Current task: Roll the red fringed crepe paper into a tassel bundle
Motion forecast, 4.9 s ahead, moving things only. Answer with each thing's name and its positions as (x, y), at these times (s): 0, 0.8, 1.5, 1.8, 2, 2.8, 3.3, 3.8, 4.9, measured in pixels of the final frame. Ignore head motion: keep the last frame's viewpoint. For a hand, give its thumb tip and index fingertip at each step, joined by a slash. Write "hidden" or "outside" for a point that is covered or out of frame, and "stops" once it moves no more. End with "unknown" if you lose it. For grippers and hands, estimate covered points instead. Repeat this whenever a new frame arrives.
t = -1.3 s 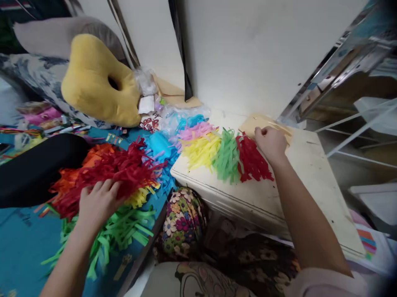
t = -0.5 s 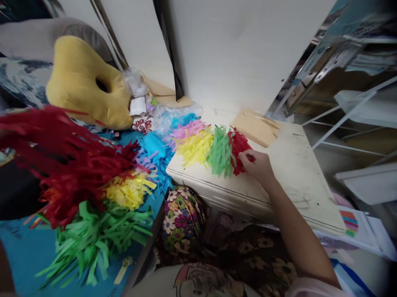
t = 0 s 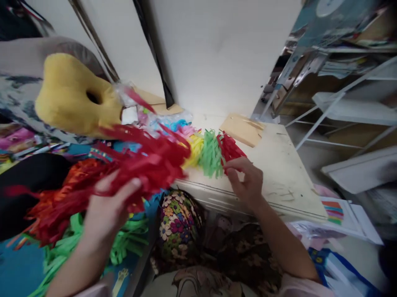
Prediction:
red fringed crepe paper sheet: (149, 163) (250, 236) (305, 238) (307, 278) (284, 265) (255, 257) (248, 262) (270, 241) (265, 181)
right hand: (230, 167)/(226, 170) (261, 220)/(268, 221) (302, 225)/(289, 225) (303, 256)/(278, 239) (330, 267)/(266, 225) (295, 279)/(241, 227) (276, 295)/(240, 251) (311, 267)/(310, 267) (289, 201)/(282, 196)

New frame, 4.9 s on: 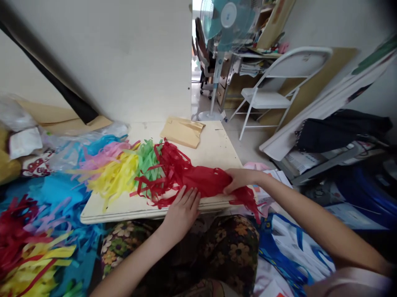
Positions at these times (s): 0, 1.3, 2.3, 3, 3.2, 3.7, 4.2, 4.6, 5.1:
red fringed crepe paper sheet: (203, 181) (205, 185) (200, 191) (204, 196) (204, 196) (201, 190) (203, 194) (204, 189) (199, 187)
left hand: (201, 206)/(200, 194) (207, 202)/(211, 202) (163, 203)/(159, 181) (200, 196)/(197, 203) (200, 196)/(195, 204) (193, 208)/(196, 204) (193, 200)/(192, 204) (193, 189)/(188, 194) (196, 199)/(194, 204)
right hand: (225, 193)/(221, 189) (285, 191)/(289, 177) (222, 200)/(223, 203) (209, 199)/(209, 198) (210, 201)/(210, 199) (202, 205)/(197, 202) (220, 201)/(216, 204) (219, 188)/(222, 193) (205, 203)/(205, 199)

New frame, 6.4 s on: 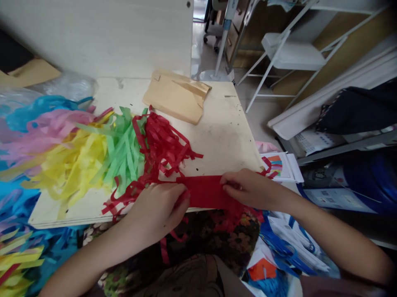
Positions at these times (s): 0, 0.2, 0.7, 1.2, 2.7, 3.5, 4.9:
red fringed crepe paper sheet: (202, 191) (204, 191) (203, 190) (203, 189) (194, 191) stops
left hand: (191, 194)/(180, 205) (193, 189)/(184, 193) (188, 178)/(176, 188) (188, 176)/(176, 187) (192, 198)/(191, 191) (238, 241)/(235, 201) (186, 209)/(190, 206)
right hand: (225, 187)/(224, 194) (222, 184)/(223, 191) (220, 178)/(229, 186) (221, 176)/(229, 186) (194, 218)/(198, 184) (215, 204)/(210, 184) (198, 207)/(202, 203)

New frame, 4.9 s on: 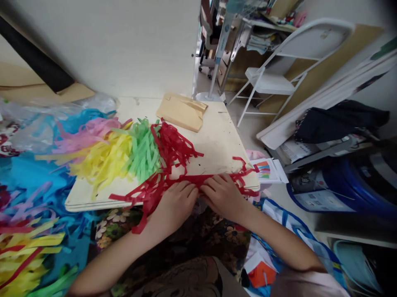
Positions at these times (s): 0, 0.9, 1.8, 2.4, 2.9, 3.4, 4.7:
left hand: (192, 193)/(195, 192) (187, 191)/(190, 192) (188, 180)/(184, 187) (186, 178)/(183, 180) (194, 185)/(197, 182) (190, 200)/(194, 186) (193, 183)/(188, 186)
right hand: (202, 192)/(204, 190) (205, 190)/(205, 190) (216, 182)/(218, 187) (219, 179)/(226, 183) (208, 184)/(208, 185) (197, 197)/(197, 180) (208, 188)/(208, 190)

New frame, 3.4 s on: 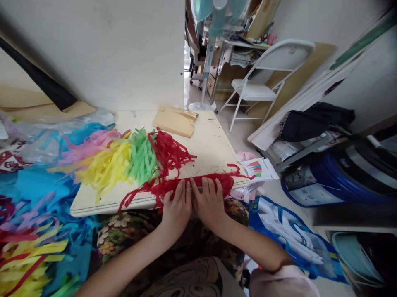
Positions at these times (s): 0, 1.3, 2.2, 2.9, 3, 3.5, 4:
red fringed crepe paper sheet: (192, 182) (195, 183) (198, 182) (199, 181) (200, 181) (195, 184) (196, 185)
left hand: (187, 197)/(190, 184) (188, 182)/(184, 185) (186, 177)/(182, 182) (184, 176)/(184, 180) (185, 176)/(186, 179) (188, 196)/(194, 183) (193, 201)/(195, 188)
right hand: (193, 195)/(192, 179) (202, 185)/(203, 187) (212, 180)/(218, 183) (211, 178)/(217, 180) (210, 179)/(216, 179) (200, 194)/(196, 179) (199, 193)/(194, 180)

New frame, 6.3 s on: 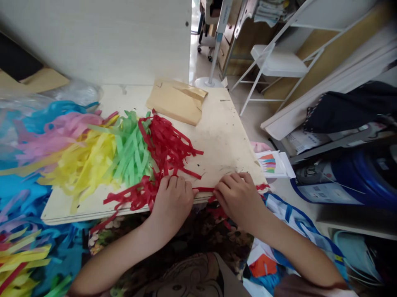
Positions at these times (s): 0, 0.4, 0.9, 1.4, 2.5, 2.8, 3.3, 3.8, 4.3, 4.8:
red fringed crepe paper sheet: (202, 190) (200, 189) (197, 190) (200, 191) (205, 191) (203, 191) (203, 192) (211, 197) (214, 282) outside
left hand: (194, 187)/(186, 190) (193, 191)/(194, 190) (191, 186)/(183, 191) (190, 188)/(183, 191) (193, 188)/(193, 189) (197, 200)/(198, 193) (194, 202)/(199, 192) (197, 203)/(198, 198) outside outside
right hand: (217, 189)/(219, 192) (204, 192)/(204, 195) (204, 188)/(207, 190) (210, 190)/(215, 192) unknown

